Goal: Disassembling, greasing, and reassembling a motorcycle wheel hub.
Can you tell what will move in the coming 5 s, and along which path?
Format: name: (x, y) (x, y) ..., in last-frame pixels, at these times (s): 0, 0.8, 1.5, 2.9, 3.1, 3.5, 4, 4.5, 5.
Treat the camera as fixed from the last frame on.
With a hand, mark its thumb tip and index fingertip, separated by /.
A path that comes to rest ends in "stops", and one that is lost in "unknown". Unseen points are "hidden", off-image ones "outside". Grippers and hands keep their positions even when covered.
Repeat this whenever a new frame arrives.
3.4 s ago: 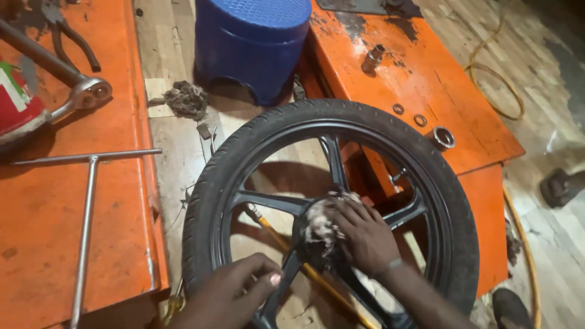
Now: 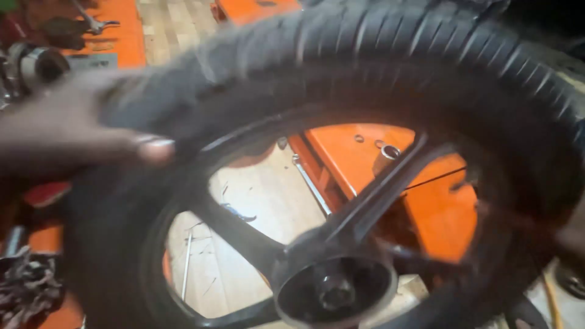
black motorcycle wheel with tyre: (334, 251) (301, 297) (302, 281) stops
large cotton waste rag: (27, 288) (27, 288) (36, 279) (319, 290) (279, 275) (287, 289) (256, 304) outside outside
left hand: (151, 142)/(173, 115) (262, 173)/(251, 177) (10, 317)/(7, 281) outside outside outside outside outside outside
right hand: (503, 243)/(548, 198) (390, 264)/(429, 235) (360, 314)/(361, 285) (338, 291)/(351, 266) (319, 305)/(318, 266) (297, 324)/(308, 304) outside/(277, 310) outside outside

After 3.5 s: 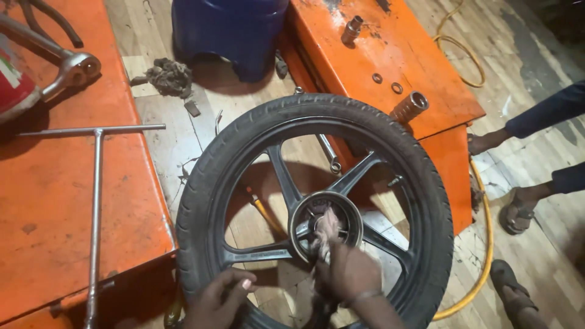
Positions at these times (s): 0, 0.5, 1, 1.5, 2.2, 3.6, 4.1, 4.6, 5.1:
large cotton waste rag: (325, 236) (300, 251) outside outside hidden hidden hidden hidden hidden
green-handled screwdriver: hidden hidden hidden hidden (361, 250) (349, 245) (341, 256) (341, 241) (278, 260)
brass-coloured bearing seal ring: hidden hidden hidden hidden hidden hidden hidden (334, 222) (269, 246)
left hand: (246, 285)/(251, 281) (247, 297)/(249, 293) outside (25, 291)/outside (334, 238)/(302, 184) (340, 237)/(311, 188) (329, 236)/(308, 191) (330, 237)/(324, 209) (264, 255)/(266, 239)
right hand: (326, 267)/(334, 248) (297, 272)/(305, 254) outside outside (362, 258)/(354, 243) (351, 249)/(342, 242) (335, 251)/(341, 236) (338, 247)/(345, 230) (262, 321)/(259, 299)

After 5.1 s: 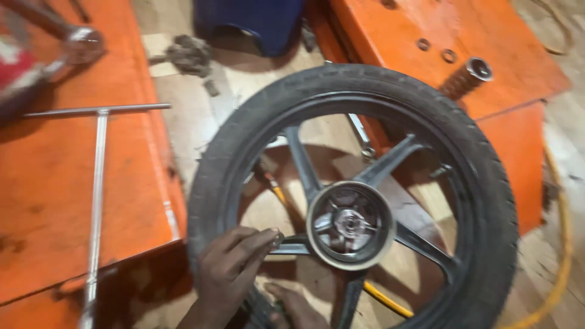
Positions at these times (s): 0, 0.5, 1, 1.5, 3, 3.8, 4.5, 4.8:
large cotton waste rag: hidden outside outside outside (332, 260) (306, 262) (321, 284) (305, 271)
green-handled screwdriver: (301, 247) (245, 251) (253, 256) (262, 272) stops
brass-coloured bearing seal ring: (277, 239) (169, 323) outside outside (308, 224) (311, 219) (293, 222) (293, 237)
left hand: (272, 247)/(273, 231) outside/(166, 317) outside/(120, 312) outside/(36, 323) (302, 228)/(296, 222) (303, 222)/(305, 215) (288, 225)/(296, 242) (287, 249)/(281, 261)
right hand: (273, 311)/(271, 288) (213, 276)/(227, 242) (198, 289)/(210, 258) outside (320, 226)/(319, 209) (315, 226)/(314, 219) (325, 249)/(311, 239) (308, 240)/(303, 222)

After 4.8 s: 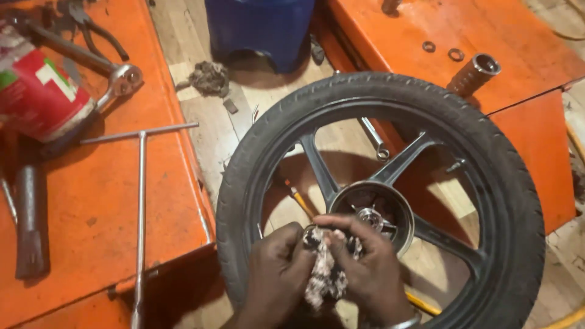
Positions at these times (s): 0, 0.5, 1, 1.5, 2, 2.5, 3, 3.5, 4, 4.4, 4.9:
large cotton waste rag: (327, 267) (336, 275) (395, 226) (299, 309) (270, 222) (96, 229) stops
brass-coloured bearing seal ring: (312, 234) (316, 237) (310, 254) (233, 199) (160, 213) stops
small wad of cotton waste: hidden hidden hidden hidden hidden hidden (372, 217) (382, 222) (356, 216) (353, 221) (361, 215)
left hand: (306, 246)/(302, 258) (310, 260)/(309, 272) (303, 249)/(302, 270) (228, 201)/(227, 217) (231, 279)/(222, 219) (124, 213)/(107, 188) (308, 235)/(301, 213) (276, 236)/(272, 231) (293, 253)/(292, 247) (301, 255)/(294, 239) (303, 260)/(299, 237)
right hand: (326, 236)/(321, 219) (333, 251)/(328, 232) (413, 203)/(420, 187) (310, 316)/(307, 302) (245, 249)/(228, 223) outside (361, 238)/(373, 220) (404, 235)/(400, 227) (375, 229)/(366, 216) (375, 234)/(361, 219) (363, 221)/(374, 215)

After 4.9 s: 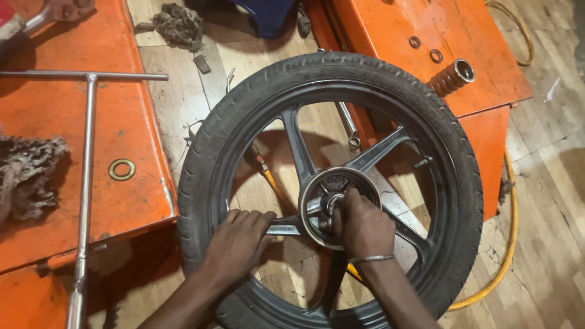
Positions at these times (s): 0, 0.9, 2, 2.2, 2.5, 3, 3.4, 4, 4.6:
small wad of cotton waste: (336, 201) (342, 207) (359, 206) (343, 207) (345, 209) (322, 210) (196, 181) (120, 125) (120, 125)
red grease tub: outside outside outside outside outside outside outside outside (296, 195)
left hand: (272, 238)/(271, 216) (274, 236)/(272, 215) (272, 236)/(271, 213) (272, 237)/(271, 214) (272, 238)/(269, 215) (261, 245)/(261, 223) outside (86, 67)/outside (282, 219)/(282, 139)
right hand: (337, 207)/(347, 203) (351, 230)/(349, 213) (364, 226)/(360, 211) (356, 216)/(349, 203) (344, 233)/(347, 204) (327, 218)/(336, 219) (209, 189)/(211, 163) (253, 261)/(269, 260) (335, 300)/(330, 250)

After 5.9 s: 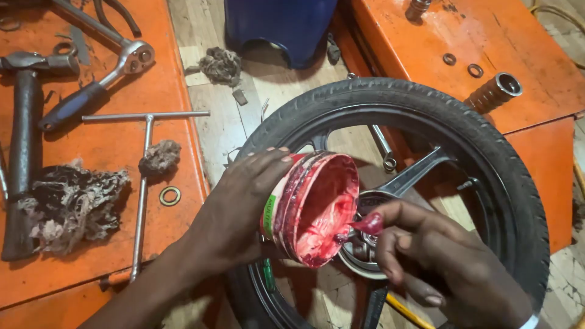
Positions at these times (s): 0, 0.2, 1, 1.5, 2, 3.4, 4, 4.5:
red grease tub: (311, 208) (315, 209) (253, 209) (252, 205) (242, 209) (233, 217) (245, 218) (235, 219)
left hand: (299, 258)/(290, 162) (302, 259)/(290, 160) (282, 268)/(222, 193) (285, 272)/(227, 196) (277, 273)/(218, 199) (274, 275)/(219, 199) (278, 275)/(225, 203) (276, 280)/(223, 204)
right hand: (404, 243)/(367, 227) (379, 270)/(360, 246) (394, 246)/(382, 225) (375, 266)/(384, 223) (402, 277)/(388, 231) (406, 266)/(391, 217) (401, 262)/(390, 221) (363, 268)/(387, 226)

